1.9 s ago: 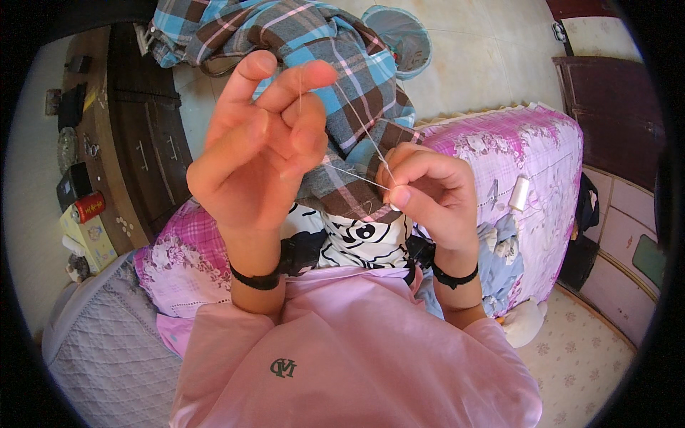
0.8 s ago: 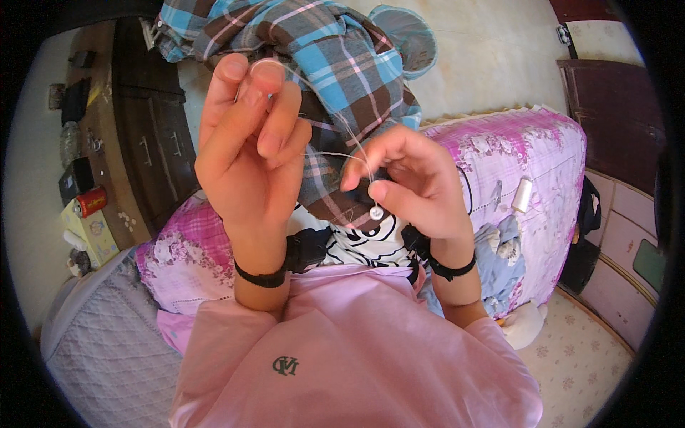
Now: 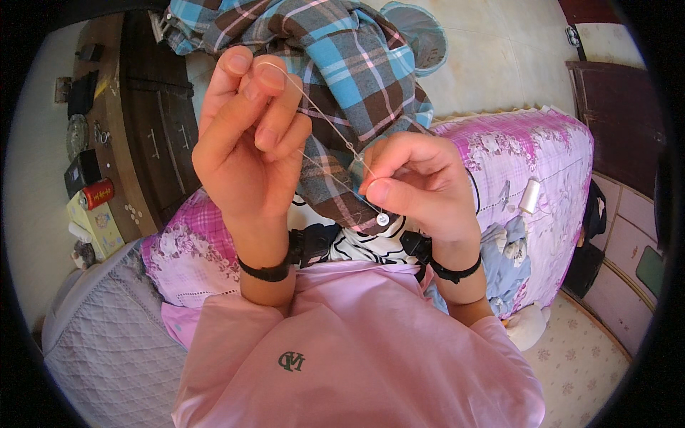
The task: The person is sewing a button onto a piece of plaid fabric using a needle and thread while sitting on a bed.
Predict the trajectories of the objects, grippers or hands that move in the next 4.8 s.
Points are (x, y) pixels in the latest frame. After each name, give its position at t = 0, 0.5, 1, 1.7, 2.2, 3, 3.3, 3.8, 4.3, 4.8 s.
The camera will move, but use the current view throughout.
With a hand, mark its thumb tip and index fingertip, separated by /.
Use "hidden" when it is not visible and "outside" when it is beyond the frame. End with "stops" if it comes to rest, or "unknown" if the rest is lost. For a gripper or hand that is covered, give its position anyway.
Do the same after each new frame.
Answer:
needle with white thread: (334, 128) (385, 126) (375, 138) (401, 164) (394, 156) (399, 155) (378, 143) (358, 123) (336, 120) (332, 118)
left hand: (250, 97)/(237, 63) (359, 162)/(356, 110) (333, 110)/(326, 100) (382, 165)/(382, 151) (370, 150)/(360, 138) (369, 169)/(379, 137) (337, 143)/(339, 108) (235, 98)/(260, 67) (245, 95)/(253, 69) (234, 94)/(233, 68)
right hand: (370, 190)/(372, 189) (416, 177)/(409, 169) (408, 182)/(404, 166) (403, 175)/(396, 156) (400, 174)/(393, 160) (409, 163)/(403, 154) (417, 159)/(409, 151) (418, 147)/(409, 146) (420, 139)/(408, 150) (416, 129)/(406, 147)

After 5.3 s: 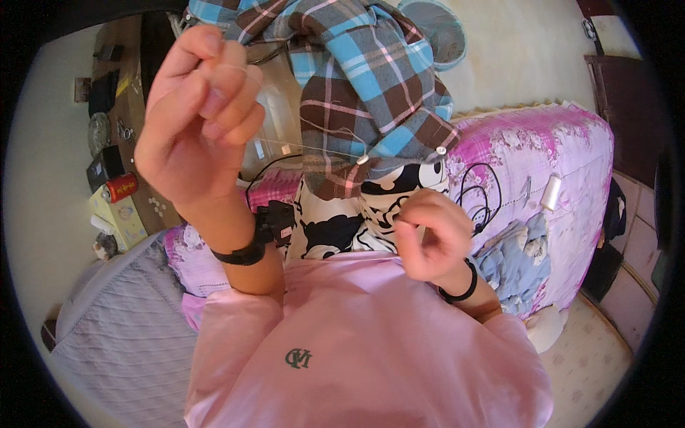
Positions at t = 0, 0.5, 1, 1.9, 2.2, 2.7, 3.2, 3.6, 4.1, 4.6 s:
blue and brown plaid shirt: (364, 75) (369, 70) (365, 58) (374, 59) (374, 59) (374, 59) (374, 59) (374, 59) (374, 59) (372, 70)
small white button: (363, 159) (363, 159) (363, 159) (411, 133) (390, 144) (393, 134) (367, 105) (381, 120) (407, 147) (404, 174)
needle with white thread: (257, 91) (204, 121) (205, 177) (339, 116) (424, 137) (439, 142) (432, 125) (441, 134) (473, 161) (471, 187)
left hand: (178, 88)/(209, 39) (115, 214)/(99, 147) (153, 304)/(109, 240) (117, 155)/(114, 129) (126, 159)/(123, 130) (142, 128)/(146, 108) (274, 96)/(274, 67) (307, 93)/(308, 73) (394, 168)/(375, 134) (375, 174)/(380, 172)
right hand: (404, 220)/(416, 216) (353, 166)/(366, 148) (322, 131)/(326, 124) (447, 140)/(459, 115) (427, 133)/(431, 115) (470, 159)/(474, 156) (507, 160)/(509, 159) (529, 168)/(529, 168) (538, 184)/(537, 185) (537, 197)/(536, 199)

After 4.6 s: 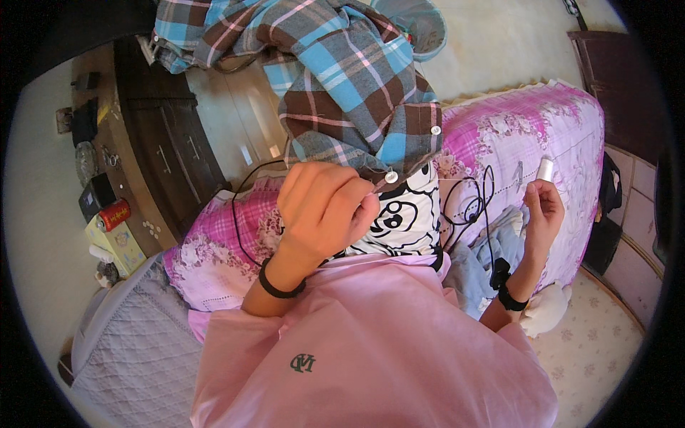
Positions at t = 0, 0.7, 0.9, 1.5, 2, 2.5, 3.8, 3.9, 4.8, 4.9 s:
blue and brown plaid shirt: (345, 80) (338, 78) (334, 78) (332, 81) (338, 80) (345, 86) (352, 74) (353, 73) (344, 101) (337, 107)
small white button: (391, 177) (387, 182) (388, 183) (384, 186) (383, 176) hidden hidden hidden (382, 196) (385, 206)
needle with white thread: (460, 180) (467, 189) (467, 191) (469, 194) (470, 185) (457, 185) (446, 164) (445, 163) (382, 220) (383, 233)
left hand: (360, 185)/(364, 185) (351, 183)/(351, 182) (350, 183)/(349, 181) (348, 186)/(342, 187) (356, 184)/(360, 172) (359, 176)/(358, 173) (316, 156)/(312, 147) (318, 154)/(314, 147) (364, 212)/(367, 195) (370, 232)/(369, 210)
right hand: (529, 186)/(528, 187) (533, 191)/(532, 191) (533, 193)/(532, 194) (539, 194)/(537, 196) (545, 193)/(550, 184) (550, 195)/(558, 189) (578, 193)/(578, 184) (576, 192)/(574, 185) (384, 227)/(386, 217) (381, 223)/(384, 215)

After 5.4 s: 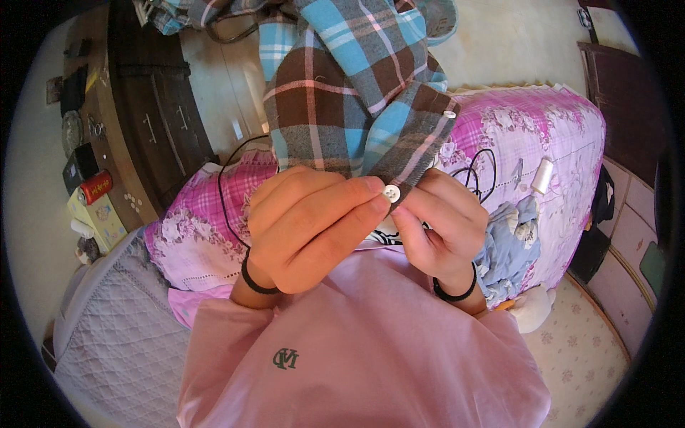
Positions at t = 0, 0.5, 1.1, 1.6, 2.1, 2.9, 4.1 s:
blue and brown plaid shirt: (348, 75) (348, 81) (350, 81) (350, 79) (334, 73) (341, 76) (342, 87)
small white button: (391, 194) (400, 196) (395, 184) (399, 181) (377, 159) (382, 185) (378, 204)
needle with white thread: (390, 219) (399, 214) (404, 191) (427, 157) (477, 130) (466, 150) (387, 190)
left hand: (367, 220)/(374, 194) (374, 222)/(382, 196) (369, 216)/(379, 190) (375, 190)/(384, 179) (348, 167)/(352, 153) (348, 183)/(361, 180) (360, 213)/(362, 202)
right hand: (387, 204)/(392, 194) (389, 204)/(396, 191) (402, 192)/(423, 175) (452, 136)/(451, 131) (574, 109)/(571, 113) (566, 129)/(570, 124) (401, 192)/(395, 170)

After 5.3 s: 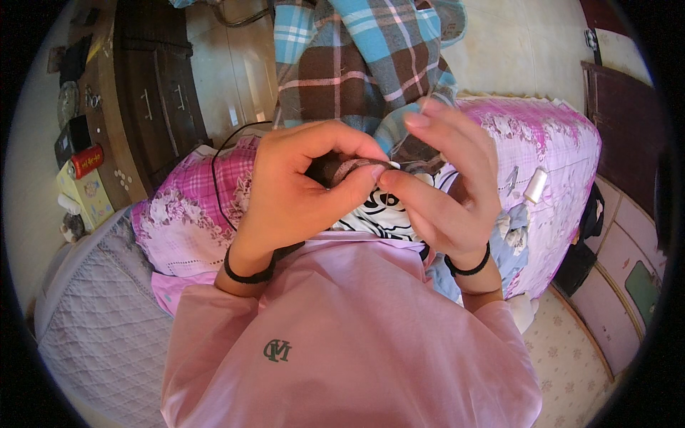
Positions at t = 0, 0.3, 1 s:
small white button: (394, 165) (397, 139) (393, 160)
needle with white thread: (402, 150) (402, 156) (468, 172)
left hand: (368, 176)/(369, 161) (375, 149)/(373, 135) (370, 187)/(374, 165)
right hand: (387, 183)/(395, 173) (408, 208)/(421, 213) (544, 168)/(546, 168)

